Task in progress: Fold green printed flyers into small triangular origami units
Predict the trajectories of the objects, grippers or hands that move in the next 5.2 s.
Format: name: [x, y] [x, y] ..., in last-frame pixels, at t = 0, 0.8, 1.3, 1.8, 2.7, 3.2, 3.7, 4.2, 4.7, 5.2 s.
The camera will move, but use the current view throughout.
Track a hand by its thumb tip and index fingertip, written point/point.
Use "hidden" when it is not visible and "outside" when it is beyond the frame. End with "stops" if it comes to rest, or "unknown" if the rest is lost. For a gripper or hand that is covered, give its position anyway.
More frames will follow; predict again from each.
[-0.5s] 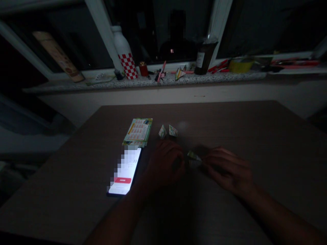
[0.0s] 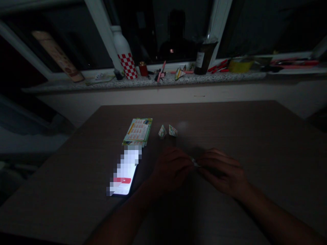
green printed flyer: [194, 162] [195, 165] [194, 168] [193, 168] [191, 162] [192, 165] [197, 170] [193, 162] [195, 164] [196, 166]
left hand: [192, 168]/[194, 167] [192, 167]/[194, 167] [190, 166]/[192, 166] [190, 164]/[191, 165] [186, 158]/[186, 160] [187, 163]/[187, 162] [194, 167]/[194, 170] [183, 160]/[183, 162] [190, 166]/[190, 165] [191, 169]/[192, 169]
right hand: [202, 171]/[198, 165] [202, 169]/[198, 167] [201, 168]/[198, 167] [201, 168]/[198, 167] [201, 164]/[200, 165] [202, 164]/[200, 164] [199, 168]/[197, 169] [210, 159]/[208, 159] [204, 166]/[203, 167] [202, 170]/[200, 169]

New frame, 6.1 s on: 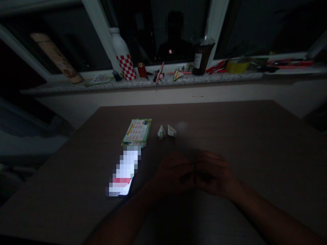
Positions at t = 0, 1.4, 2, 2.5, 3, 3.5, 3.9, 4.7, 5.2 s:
green printed flyer: [195, 169] [192, 168] [194, 169] [199, 173] [202, 174] [201, 176] [196, 164] [194, 165] [192, 165]
left hand: [193, 175]/[194, 176] [189, 172]/[189, 171] [182, 169]/[183, 167] [187, 168]/[187, 163] [191, 172]/[191, 162] [191, 180]/[197, 170] [187, 166]/[184, 166] [179, 175]/[194, 162] [181, 175]/[188, 173]
right hand: [196, 174]/[195, 175] [197, 174]/[194, 172] [205, 171]/[204, 171] [198, 163]/[196, 160] [197, 161]/[196, 159] [195, 161]/[192, 159] [201, 159]/[194, 150] [199, 166]/[189, 152] [198, 164]/[191, 157]

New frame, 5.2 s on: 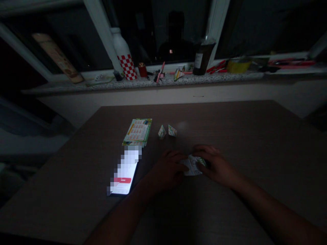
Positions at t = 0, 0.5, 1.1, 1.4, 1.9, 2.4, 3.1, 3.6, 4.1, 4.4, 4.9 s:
left hand: [182, 175]/[189, 173] [186, 176]/[190, 173] [188, 168]/[188, 168] [189, 167]/[186, 167] [188, 165]/[186, 165] [185, 167]/[182, 166] [184, 164]/[182, 165] [184, 165]/[181, 165] [184, 164]/[180, 164] [184, 163]/[180, 163] [190, 170]/[181, 164]
right hand: [199, 164]/[191, 157] [198, 171]/[190, 162] [197, 172]/[190, 164] [197, 172]/[189, 164] [195, 172]/[189, 163] [195, 172]/[189, 163] [196, 172]/[189, 162] [196, 173]/[187, 164] stops

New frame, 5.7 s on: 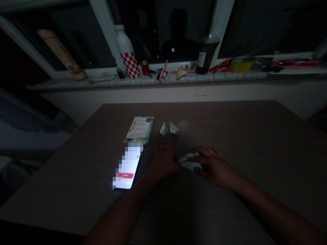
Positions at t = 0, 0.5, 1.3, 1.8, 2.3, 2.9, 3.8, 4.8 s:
left hand: [178, 162]/[178, 162] [184, 161]/[181, 157] [196, 173]/[183, 160] [193, 171]/[185, 158] [193, 172]/[185, 159] stops
right hand: [198, 169]/[187, 161] [194, 167]/[186, 158] [199, 173]/[188, 159] [198, 173]/[191, 163] [201, 173]/[194, 169] [194, 163]/[190, 159] [195, 160]/[194, 163] [194, 160]/[194, 163]

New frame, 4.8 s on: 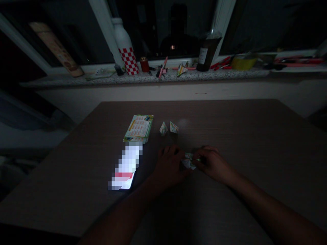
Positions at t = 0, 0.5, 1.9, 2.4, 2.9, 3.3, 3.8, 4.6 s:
green printed flyer: [190, 161] [193, 159] [196, 177] [196, 160] [197, 152] [197, 152] [196, 154] [193, 156]
left hand: [192, 172]/[186, 158] [191, 170]/[190, 159] [190, 164]/[190, 157] [190, 167]/[195, 159] [190, 159]/[189, 162] [190, 158]/[177, 162] [191, 159]/[182, 149] [190, 155]/[191, 153]
right hand: [195, 160]/[194, 162] [198, 155]/[197, 155] [202, 171]/[198, 169] [205, 161]/[202, 160] [203, 158]/[204, 159] [202, 157]/[206, 160] [202, 159]/[207, 162] [200, 161]/[205, 164]

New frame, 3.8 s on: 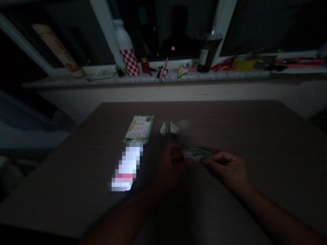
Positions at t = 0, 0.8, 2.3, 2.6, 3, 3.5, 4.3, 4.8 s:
green printed flyer: [196, 155] [194, 158] [198, 161] [198, 160] [198, 160] [200, 162] [193, 164] [193, 165]
left hand: [192, 160]/[182, 150] [190, 156]/[191, 154] [193, 162]/[192, 166] [192, 162]/[191, 166] [192, 163]/[191, 164] [195, 166]/[193, 167] [186, 163]/[187, 165] [188, 163]/[185, 170]
right hand: [203, 160]/[207, 163] [201, 163]/[205, 166] [198, 162]/[198, 164] [200, 159]/[199, 161] [204, 156]/[203, 161] [207, 154]/[208, 164] [208, 166]/[202, 163] [208, 166]/[201, 165]

